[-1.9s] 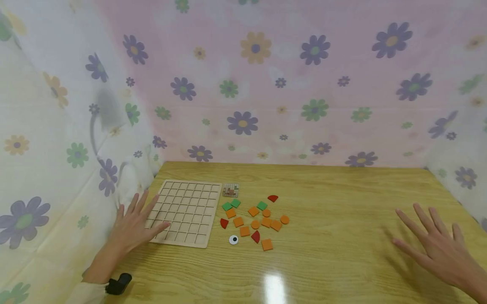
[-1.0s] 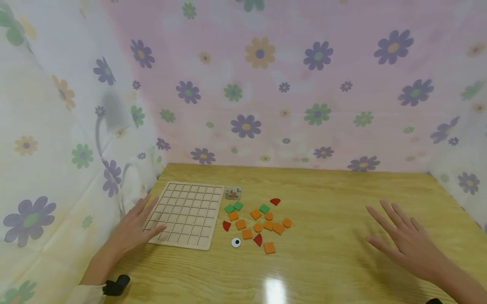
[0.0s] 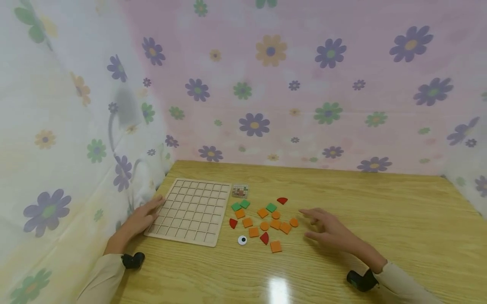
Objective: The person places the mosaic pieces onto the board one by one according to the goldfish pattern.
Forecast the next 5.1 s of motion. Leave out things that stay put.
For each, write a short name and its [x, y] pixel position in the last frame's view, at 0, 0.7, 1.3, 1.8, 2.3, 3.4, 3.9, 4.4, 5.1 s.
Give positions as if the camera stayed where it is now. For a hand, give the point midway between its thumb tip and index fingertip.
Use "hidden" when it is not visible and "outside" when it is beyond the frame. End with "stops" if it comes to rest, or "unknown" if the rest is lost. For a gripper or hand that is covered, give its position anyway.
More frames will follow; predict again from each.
orange rounded mosaic piece: [294, 222] [294, 223] [294, 222] [294, 220] [280, 210] [212, 204] [190, 197] [175, 194] [174, 197]
right hand: [307, 223] [297, 227] [297, 226] [297, 222] [281, 212] [213, 207] [189, 201] [180, 200] [180, 200]

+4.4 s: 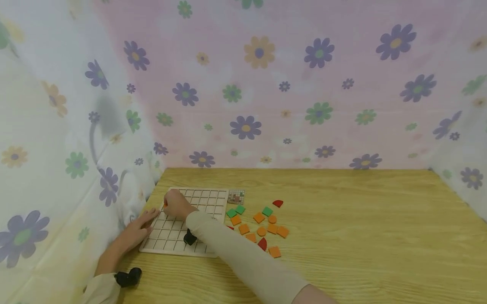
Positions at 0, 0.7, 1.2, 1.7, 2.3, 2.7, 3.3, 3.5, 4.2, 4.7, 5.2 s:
orange rounded mosaic piece: [272, 220] [272, 220] hidden hidden hidden [273, 221] [277, 222] [276, 222] [255, 217] [218, 217] [189, 216]
right hand: [171, 209] [172, 209] [195, 203] [226, 206] [258, 215] [274, 222] [279, 224] [278, 224] [255, 221] [220, 221] [191, 218]

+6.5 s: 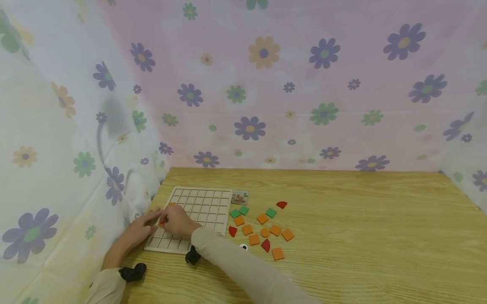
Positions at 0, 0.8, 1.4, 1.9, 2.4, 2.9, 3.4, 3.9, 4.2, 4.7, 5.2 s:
orange rounded mosaic piece: [265, 232] [265, 232] [265, 232] [265, 232] [265, 232] [264, 233] [264, 234] [259, 232] [249, 231] [225, 228] [200, 229]
right hand: [166, 225] [178, 219] [206, 219] [234, 228] [264, 233] [270, 236] [268, 236] [262, 235] [252, 233] [227, 233] [202, 233]

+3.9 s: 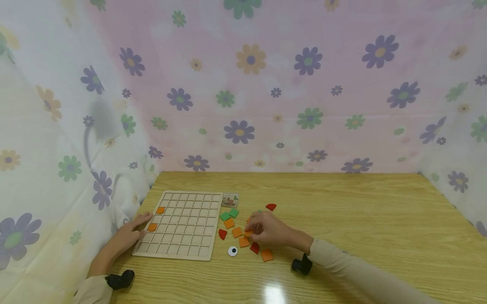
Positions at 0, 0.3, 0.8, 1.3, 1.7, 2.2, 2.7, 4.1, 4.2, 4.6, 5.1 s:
orange rounded mosaic piece: [248, 233] [238, 232] [214, 231] [189, 232] [175, 234] [161, 236] [158, 238] stops
right hand: [251, 236] [241, 235] [217, 235] [192, 236] [177, 237] [163, 239] [159, 239] [188, 238] [192, 237] [213, 240] [241, 238]

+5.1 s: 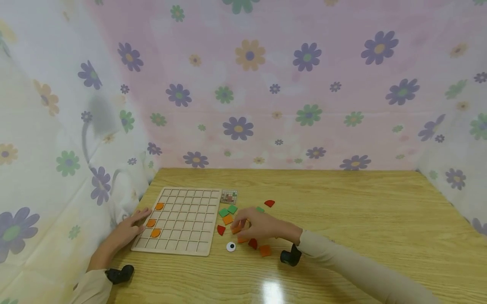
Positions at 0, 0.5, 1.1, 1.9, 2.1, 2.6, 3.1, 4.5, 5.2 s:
red fan-shaped mosaic piece: [269, 203] [269, 203] [270, 203] [269, 203] [269, 204] [266, 204] [255, 203] [218, 204] [196, 208]
right hand: [239, 234] [266, 208] [275, 203] [273, 207] [272, 207] [270, 207] [259, 206] [221, 208] [198, 212]

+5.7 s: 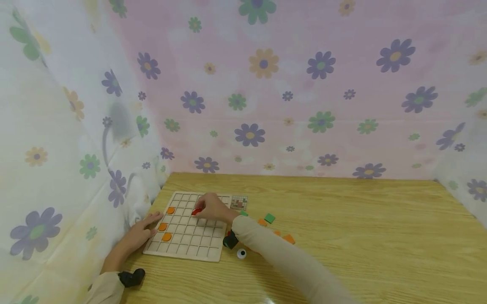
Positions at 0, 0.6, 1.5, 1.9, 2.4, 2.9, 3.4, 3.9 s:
red fan-shaped mosaic piece: [196, 211] [189, 212] stops
right hand: [198, 216] [192, 214] [188, 214] [189, 214] [191, 212] [202, 213] [221, 216] [244, 228]

